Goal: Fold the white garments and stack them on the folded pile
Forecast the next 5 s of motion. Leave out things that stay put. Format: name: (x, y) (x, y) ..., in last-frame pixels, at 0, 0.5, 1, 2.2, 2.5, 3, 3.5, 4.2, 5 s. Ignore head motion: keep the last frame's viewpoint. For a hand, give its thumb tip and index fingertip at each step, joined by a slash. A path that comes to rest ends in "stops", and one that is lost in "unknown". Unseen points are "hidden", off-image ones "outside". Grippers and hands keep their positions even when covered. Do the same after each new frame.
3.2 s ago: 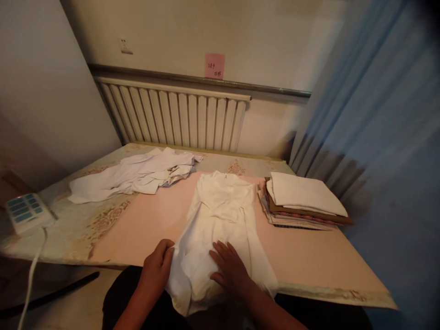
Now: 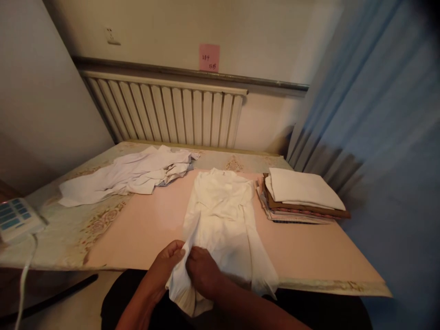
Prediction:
cream-white long-sleeved shirt: (220, 233) (222, 232) (222, 231) (226, 229) stops
left hand: (188, 250)/(186, 251) (189, 251)/(188, 255) (199, 261)/(196, 264) (205, 237)/(205, 227) stops

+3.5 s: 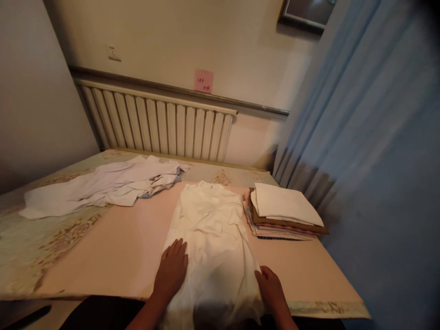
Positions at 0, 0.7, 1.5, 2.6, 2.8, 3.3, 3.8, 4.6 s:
right hand: (258, 271)/(257, 278) (264, 278)/(263, 286) stops

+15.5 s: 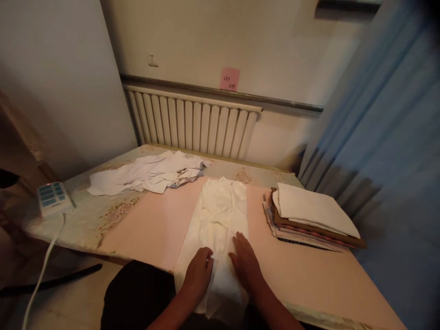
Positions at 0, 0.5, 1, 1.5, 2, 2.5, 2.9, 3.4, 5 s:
cream-white long-sleeved shirt: (220, 237) (219, 231) (220, 229) (220, 228) (219, 230) (219, 233) (219, 234) (219, 237) (220, 225)
left hand: (209, 259)/(212, 257) (199, 226)/(201, 227) (203, 215)/(202, 215) (205, 214)/(206, 215) (205, 235)/(204, 238) (204, 251)/(204, 251) (211, 259)/(205, 256) (209, 262)/(205, 251) (201, 222)/(203, 224)

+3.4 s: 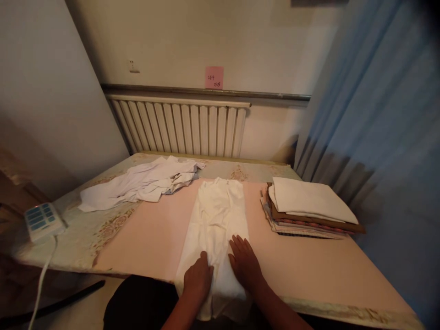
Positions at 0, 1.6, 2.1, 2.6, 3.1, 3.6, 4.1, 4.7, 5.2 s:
cream-white long-sleeved shirt: (219, 239) (220, 227) stops
left hand: (210, 267)/(206, 256) (199, 227)/(201, 228) (198, 229)/(201, 230) (199, 232)/(203, 230) (197, 227)/(202, 227) (194, 225)/(197, 224) stops
right hand: (232, 254)/(229, 241) (236, 254)/(230, 244) (208, 189)/(212, 187) (205, 184)/(208, 182) (215, 186)/(215, 188) (218, 187)/(218, 187) (211, 210)/(208, 208) (210, 211)/(208, 211) (208, 207)/(208, 210)

